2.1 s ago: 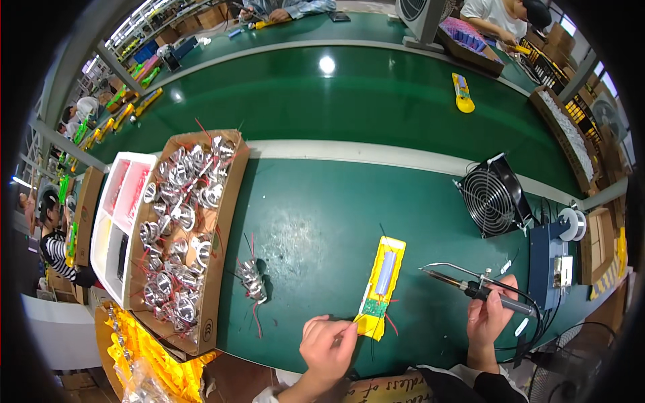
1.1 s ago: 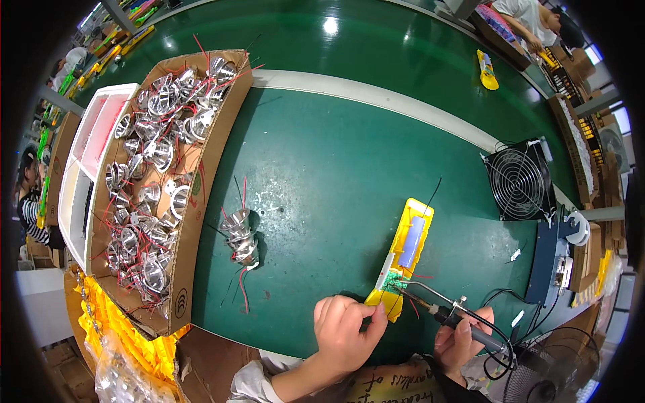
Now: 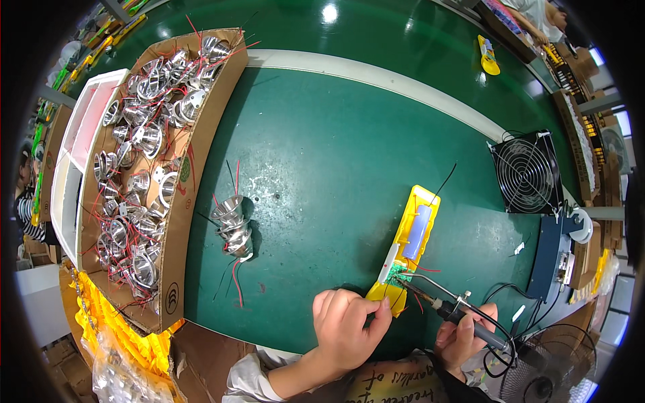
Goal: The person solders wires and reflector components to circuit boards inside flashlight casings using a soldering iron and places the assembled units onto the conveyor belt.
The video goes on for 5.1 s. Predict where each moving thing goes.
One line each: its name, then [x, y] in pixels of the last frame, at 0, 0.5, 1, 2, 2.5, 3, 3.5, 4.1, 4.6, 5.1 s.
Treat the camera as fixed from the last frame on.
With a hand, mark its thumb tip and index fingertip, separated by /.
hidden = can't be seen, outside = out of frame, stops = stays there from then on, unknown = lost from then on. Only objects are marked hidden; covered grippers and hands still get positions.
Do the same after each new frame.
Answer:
soldering iron: [459, 317] [459, 320] [458, 319] [472, 324] [480, 307] [471, 307] [471, 306] [469, 308] stops
left hand: [379, 301]/[374, 309] [381, 301]/[373, 308] [379, 301]/[374, 307] [377, 324]/[383, 314] [379, 319]/[378, 312] [378, 305]/[378, 304] stops
right hand: [469, 316]/[470, 312] [468, 320]/[472, 312] [468, 322]/[472, 314] [482, 327]/[483, 317] [495, 304]/[495, 306] [487, 301]/[487, 302] [487, 301]/[487, 298] [485, 304]/[486, 302] [485, 307]/[486, 304] [485, 308]/[489, 307]

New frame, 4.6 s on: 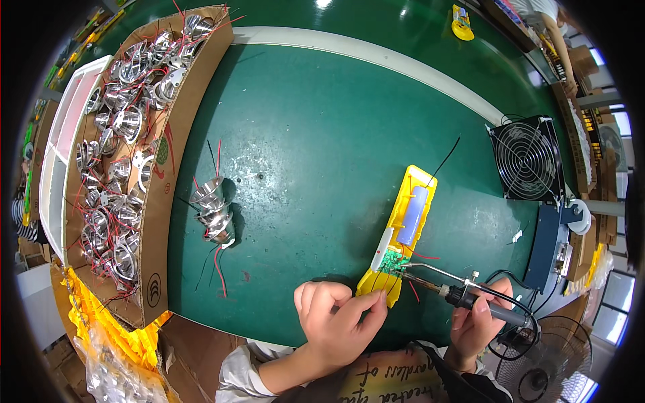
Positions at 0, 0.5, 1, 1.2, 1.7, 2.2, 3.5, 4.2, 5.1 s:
soldering iron: [468, 299] [469, 302] [476, 304] [481, 302] [516, 269] [485, 248] hidden [494, 235] [507, 247]
yellow flashlight casing with circuit board: [400, 235] [400, 236] [399, 236] [399, 237] [408, 224] outside outside stops
yellow flashlight casing with circuit board: [461, 23] [461, 23] [461, 23] [461, 23] [461, 23] [461, 23] [451, 4] [393, 160] [365, 222]
right hand: [484, 298]/[484, 294] [484, 299]/[488, 298] [495, 302]/[494, 298] [500, 299]/[498, 296] [529, 269]/[527, 269] [508, 260]/[503, 261] [514, 248]/[509, 250] stops

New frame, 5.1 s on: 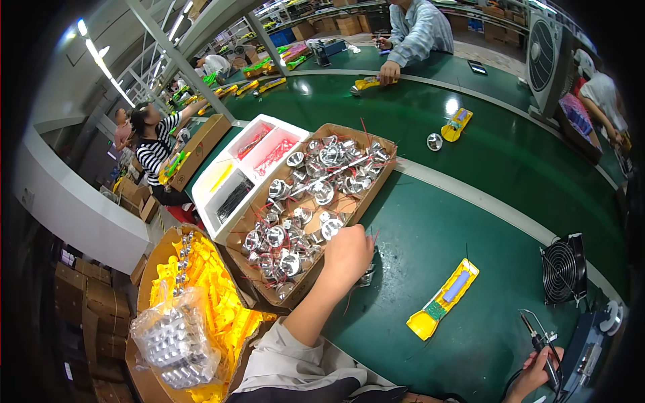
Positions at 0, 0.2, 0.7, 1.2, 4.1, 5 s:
soldering iron: [541, 345] [542, 346] [541, 351] [504, 367] [474, 354] [475, 358]
silver reflector with wires: hidden hidden [368, 245] [390, 337] hidden hidden
left hand: [368, 235]/[361, 237] [370, 236]/[363, 238] [371, 244]/[367, 242] [407, 329]/[405, 328] [420, 329]/[419, 326] [419, 328]/[418, 326]
right hand: [548, 346]/[546, 349] [548, 347]/[546, 351] [546, 350]/[544, 354] [520, 365]/[516, 371] [481, 351]/[488, 354] [479, 357]/[491, 360]

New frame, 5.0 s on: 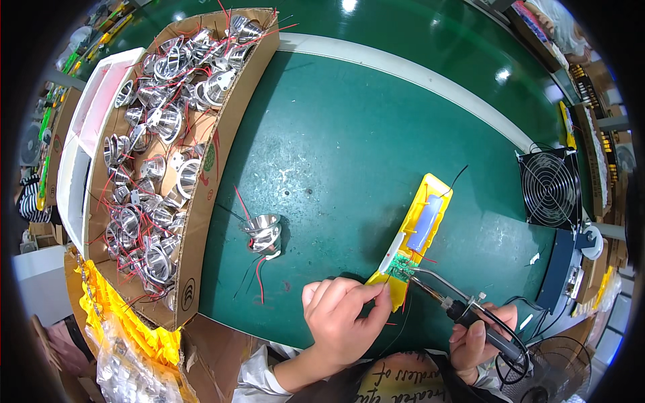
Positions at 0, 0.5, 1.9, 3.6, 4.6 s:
soldering iron: [467, 317] [483, 315] [485, 289] [475, 299] [481, 303]
left hand: [377, 288]/[376, 290] [373, 315]/[383, 306] [379, 294]/[378, 295] stops
right hand: [477, 323]/[486, 313] [496, 316]/[501, 307] [500, 286]/[504, 283] [487, 299]/[496, 290] [494, 302]/[502, 294]

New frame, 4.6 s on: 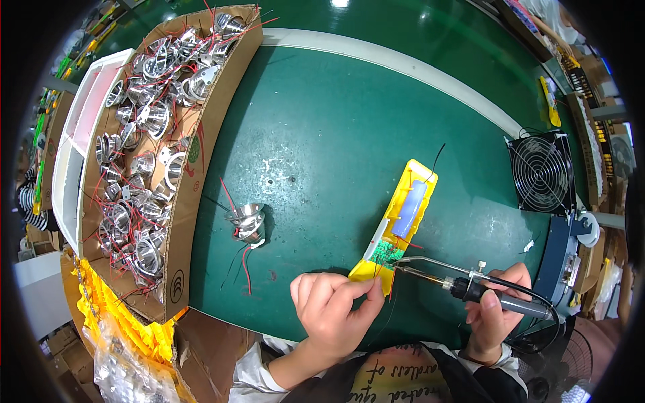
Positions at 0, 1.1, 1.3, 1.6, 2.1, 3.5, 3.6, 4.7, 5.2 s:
soldering iron: [473, 291] [491, 259] [493, 257] [496, 256] [503, 245] [533, 251] [533, 252] [531, 271] [534, 277]
yellow flashlight casing with circuit board: [396, 226] [369, 214] [366, 202] [364, 197] [384, 203] outside stops
yellow flashlight casing with circuit board: [549, 102] [549, 102] [549, 102] [549, 102] [549, 102] [549, 102] [549, 102] [474, 134] [437, 210]
silver reflector with wires: [250, 233] hidden hidden hidden hidden hidden hidden hidden [321, 157]
left hand: [373, 283]/[366, 287] [342, 264]/[335, 257] [334, 257]/[325, 258] [325, 254]/[313, 256] [367, 267]/[348, 225] [525, 102]/[525, 94] [525, 102]/[524, 94] [418, 168]/[413, 160] [360, 169]/[338, 144]
right hand: [485, 290]/[494, 282] [490, 253]/[489, 261] [491, 253]/[489, 258] [496, 251]/[492, 255] [505, 242]/[500, 248] [534, 246]/[531, 254] [534, 245]/[531, 253] [532, 268]/[529, 271] [543, 280]/[539, 277]

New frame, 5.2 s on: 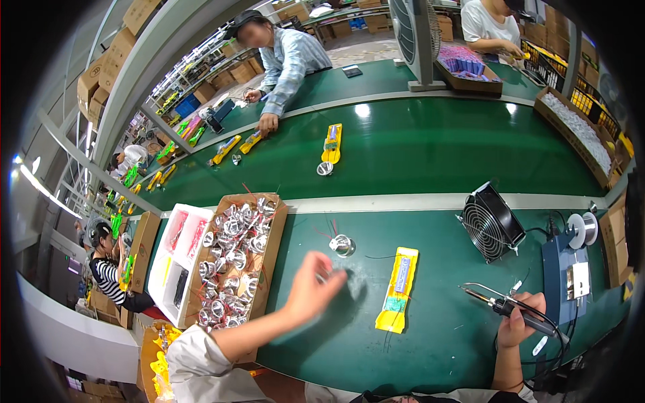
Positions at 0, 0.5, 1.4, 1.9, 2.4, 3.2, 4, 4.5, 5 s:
soldering iron: [510, 309] [506, 308] [476, 321] [457, 334] [452, 334] [449, 334] [450, 335] [452, 336] [482, 350]
silver reflector with wires: [324, 275] [339, 297] [367, 339] hidden hidden hidden hidden hidden hidden
left hand: [345, 277]/[333, 266] [331, 225]/[330, 228] [381, 325]/[378, 325] [394, 326]/[388, 326] stops
right hand: [516, 308]/[522, 307] [510, 307]/[515, 306] [485, 312]/[491, 314] [462, 328]/[472, 330] [455, 330]/[466, 330] [451, 329]/[464, 332] [454, 333]/[465, 332] [454, 337]/[468, 336] [490, 350]/[495, 347]

